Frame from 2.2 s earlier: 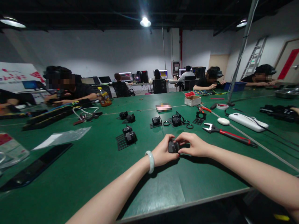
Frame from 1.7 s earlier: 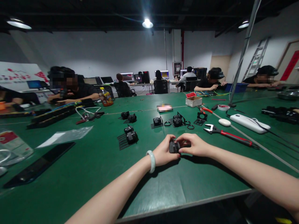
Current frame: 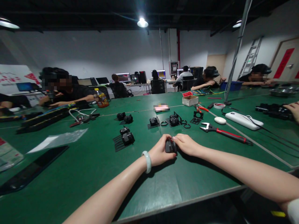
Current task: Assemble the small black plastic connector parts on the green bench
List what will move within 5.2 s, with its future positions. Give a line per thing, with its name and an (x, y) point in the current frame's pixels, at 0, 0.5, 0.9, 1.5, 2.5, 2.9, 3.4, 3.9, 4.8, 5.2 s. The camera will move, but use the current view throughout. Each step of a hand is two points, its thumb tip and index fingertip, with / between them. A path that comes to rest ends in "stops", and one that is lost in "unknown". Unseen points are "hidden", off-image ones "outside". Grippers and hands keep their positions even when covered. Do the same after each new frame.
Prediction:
right hand: (173, 138)/(175, 145) (176, 141)/(176, 140) (177, 155)/(175, 143) (175, 148)/(174, 144) (178, 157)/(175, 143) (177, 153)/(174, 143) (175, 146)/(175, 144) (175, 144)/(177, 146) (176, 153)/(176, 144) (174, 149)/(175, 145)

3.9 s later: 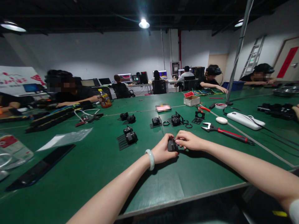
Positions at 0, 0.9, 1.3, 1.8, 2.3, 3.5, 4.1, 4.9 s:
right hand: (177, 143)/(179, 144) (178, 151)/(178, 143) (177, 147)/(178, 144) (176, 145)/(178, 145) (176, 145)/(178, 144) (178, 152)/(176, 142) (178, 150)/(175, 142) (177, 144)/(177, 145)

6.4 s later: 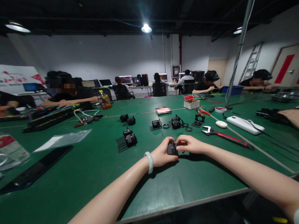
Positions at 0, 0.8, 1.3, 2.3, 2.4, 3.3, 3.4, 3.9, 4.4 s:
right hand: (178, 150)/(177, 147) (180, 156)/(177, 145) (179, 153)/(177, 145) (179, 153)/(176, 145) (179, 152)/(177, 145) (179, 152)/(177, 145) (179, 151)/(177, 145) (181, 155)/(177, 143) (180, 153)/(177, 145)

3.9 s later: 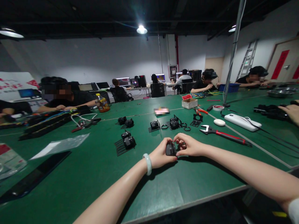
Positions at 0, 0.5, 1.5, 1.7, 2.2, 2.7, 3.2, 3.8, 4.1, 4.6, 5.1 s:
right hand: (179, 156)/(175, 144) (178, 154)/(175, 146) (178, 154)/(175, 146) (178, 153)/(174, 146) (178, 157)/(175, 146) (176, 153)/(175, 150) (178, 158)/(175, 147) (176, 152)/(175, 150) (175, 148)/(176, 151) (178, 156)/(175, 146) (175, 149)/(174, 149)

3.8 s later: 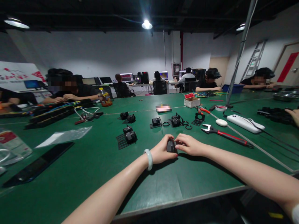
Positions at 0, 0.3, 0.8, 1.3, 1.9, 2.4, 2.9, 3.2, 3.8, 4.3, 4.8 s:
right hand: (177, 148)/(176, 146) (176, 144)/(176, 147) (179, 152)/(176, 143) (176, 145)/(175, 146) (180, 154)/(176, 143) (178, 152)/(175, 144) (176, 147)/(175, 146) (176, 146)/(176, 147) (179, 153)/(176, 142) stops

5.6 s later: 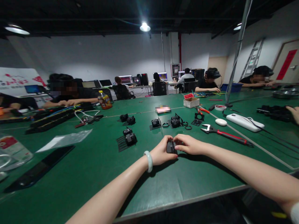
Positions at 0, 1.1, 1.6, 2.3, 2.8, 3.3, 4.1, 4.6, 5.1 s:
right hand: (177, 149)/(174, 145) (175, 147)/(174, 147) (180, 156)/(175, 145) (178, 154)/(174, 144) (177, 151)/(174, 146) (180, 139)/(179, 132) (179, 154)/(175, 145) stops

